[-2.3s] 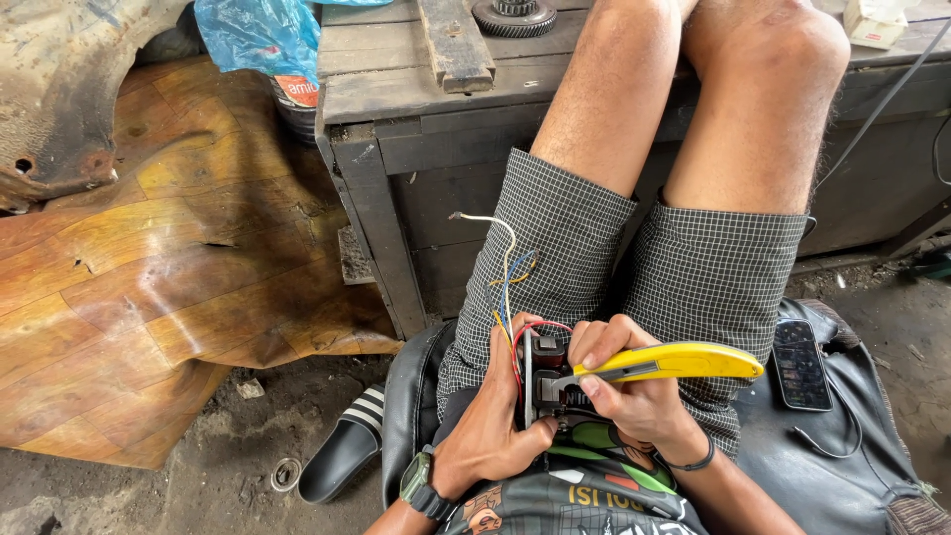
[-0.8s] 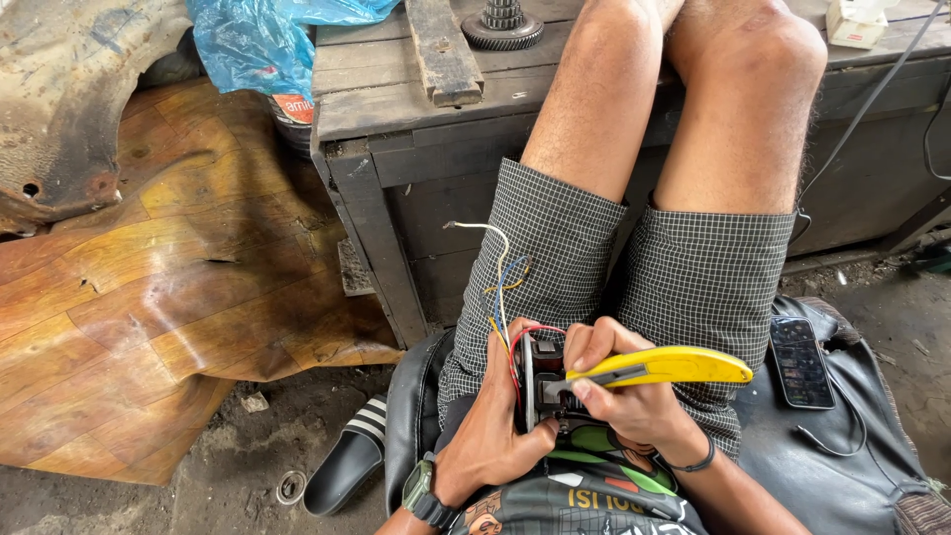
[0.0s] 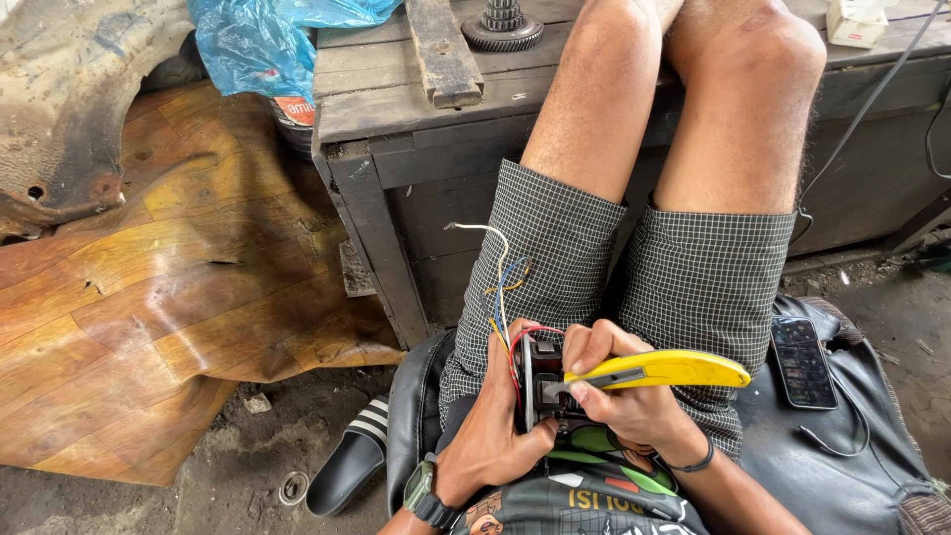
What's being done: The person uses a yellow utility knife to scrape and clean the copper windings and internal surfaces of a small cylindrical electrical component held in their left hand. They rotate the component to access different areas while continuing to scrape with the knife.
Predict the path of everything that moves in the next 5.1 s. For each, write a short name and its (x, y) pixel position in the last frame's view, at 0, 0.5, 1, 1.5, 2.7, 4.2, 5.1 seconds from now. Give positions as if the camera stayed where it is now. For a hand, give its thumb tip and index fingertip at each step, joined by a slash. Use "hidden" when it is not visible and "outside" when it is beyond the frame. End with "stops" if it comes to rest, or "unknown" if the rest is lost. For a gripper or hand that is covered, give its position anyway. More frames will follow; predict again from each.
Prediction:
yellow utility knife: (655, 369) (659, 373) (659, 366) (660, 364) (656, 371) (650, 380) (610, 450)
round stator with copper coils and wires: (542, 380) (544, 381) (544, 380) (543, 380) (540, 378) (538, 378) (520, 372)
left hand: (548, 425)/(546, 334) (550, 423)/(545, 331) (552, 425)/(547, 334) (551, 425)/(548, 337) (542, 423)/(544, 332) (541, 418)/(544, 333) (515, 399)/(526, 315)
right hand: (575, 388)/(588, 375) (575, 393)/(590, 381) (576, 387)/(591, 377) (575, 385)/(591, 375) (577, 384)/(591, 371) (574, 389)/(590, 378) (547, 432)/(538, 396)

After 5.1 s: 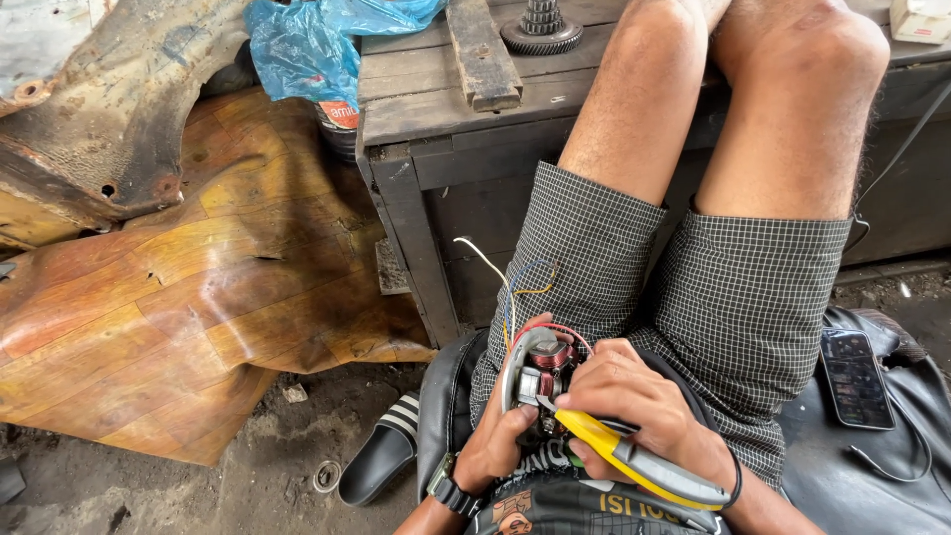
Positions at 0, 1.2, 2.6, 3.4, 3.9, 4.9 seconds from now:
yellow utility knife: (632, 459) (617, 461) stops
left hand: (534, 403)/(549, 318) (537, 408)/(545, 327) (533, 410)/(548, 325) (535, 403)/(556, 337) stops
right hand: (567, 438)/(559, 401) (558, 443)/(561, 425) (558, 446)/(549, 430) stops

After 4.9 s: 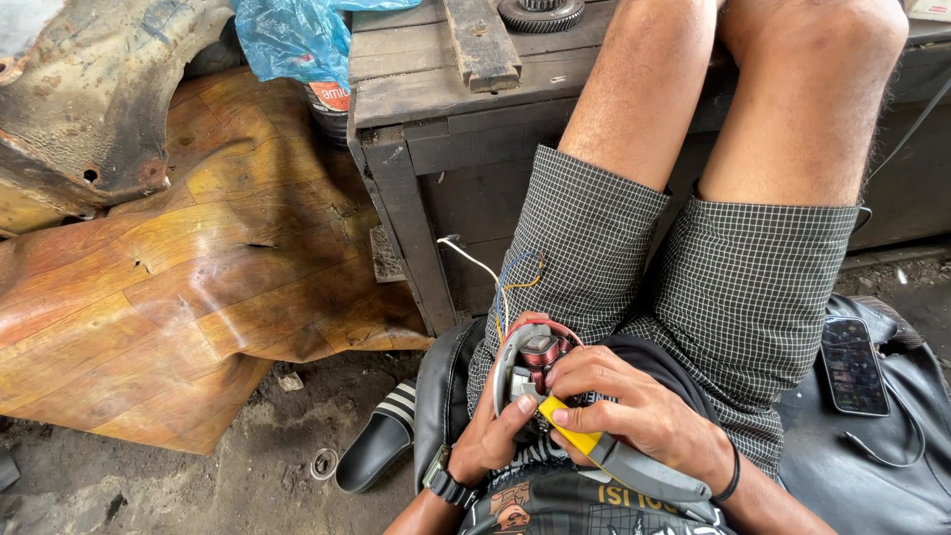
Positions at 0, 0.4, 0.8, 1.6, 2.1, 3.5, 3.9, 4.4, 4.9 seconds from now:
yellow utility knife: (611, 452) (609, 451) (611, 452) (653, 419) (631, 450) (756, 386) (744, 352) (634, 371) (597, 375)
round stator with copper coils and wires: (533, 370) (534, 369) (533, 370) (538, 373) (536, 370) (536, 363) (551, 292) (509, 293) (516, 302)
left hand: (533, 395)/(553, 324) (534, 393)/(552, 327) (533, 396)/(543, 323) (544, 403)/(539, 313) (541, 402)/(540, 318) (504, 374)/(573, 305) (495, 278)/(553, 213) (458, 299)/(519, 239) (477, 313)/(491, 247)
right hand: (557, 437)/(550, 418) (555, 434)/(550, 416) (555, 438)/(551, 421) (593, 415)/(596, 387) (566, 420)/(573, 409) (701, 362)/(695, 339) (674, 406)/(691, 266) (603, 478)/(609, 287) (592, 394)/(569, 344)

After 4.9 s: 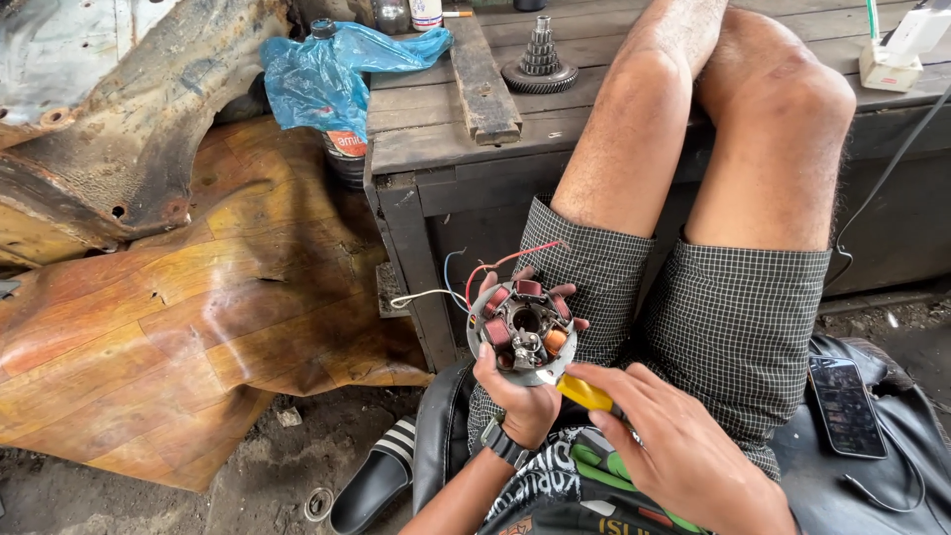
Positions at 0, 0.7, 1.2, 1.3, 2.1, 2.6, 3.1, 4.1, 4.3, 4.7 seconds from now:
round stator with copper coils and wires: (522, 331) (528, 335) (528, 331) (528, 333) (529, 333) (529, 332) (529, 334) (531, 334) (535, 334) (542, 334)
left hand: (485, 341)/(499, 281) (495, 347)/(505, 316) (493, 343)/(508, 284) (495, 343)/(508, 284) (498, 342)/(517, 292) (496, 341)/(506, 295) (497, 342)/(515, 295) (504, 343)/(512, 328) (501, 342)/(517, 311) (512, 338)/(525, 290)
right hand: (593, 420)/(571, 372) (573, 407)/(567, 385) (569, 404)/(566, 387) (570, 407)/(566, 388) (569, 404)/(590, 400) (567, 399)/(588, 393) (565, 396)/(584, 389) (571, 401)/(592, 403) (577, 400)/(590, 392) (587, 395)/(601, 388)

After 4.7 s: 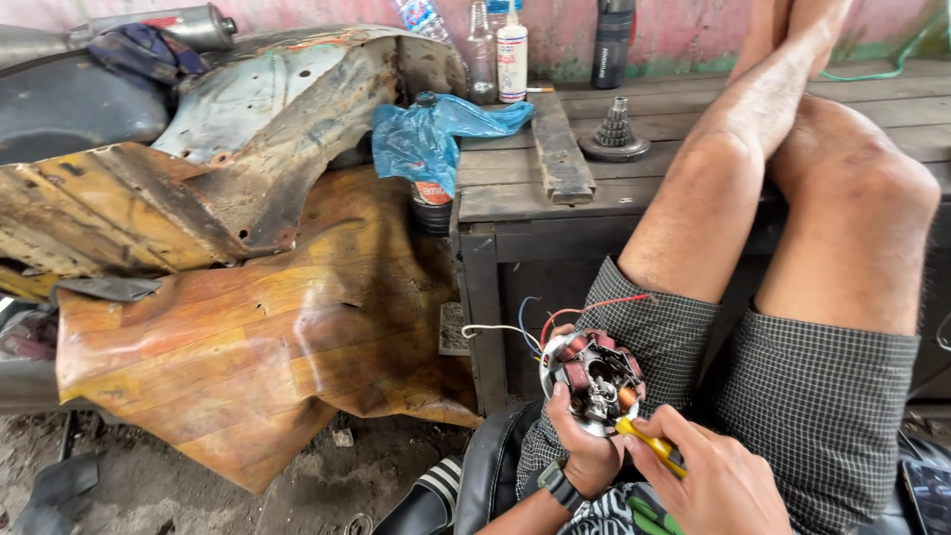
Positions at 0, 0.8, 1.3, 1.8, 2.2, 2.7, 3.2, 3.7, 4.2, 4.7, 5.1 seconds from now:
right hand: (633, 446)/(649, 443) (622, 448)/(645, 450) (617, 441)/(639, 444) (613, 440)/(639, 447) (615, 441)/(647, 452) (621, 442)/(644, 447) (622, 447)/(645, 452) stops

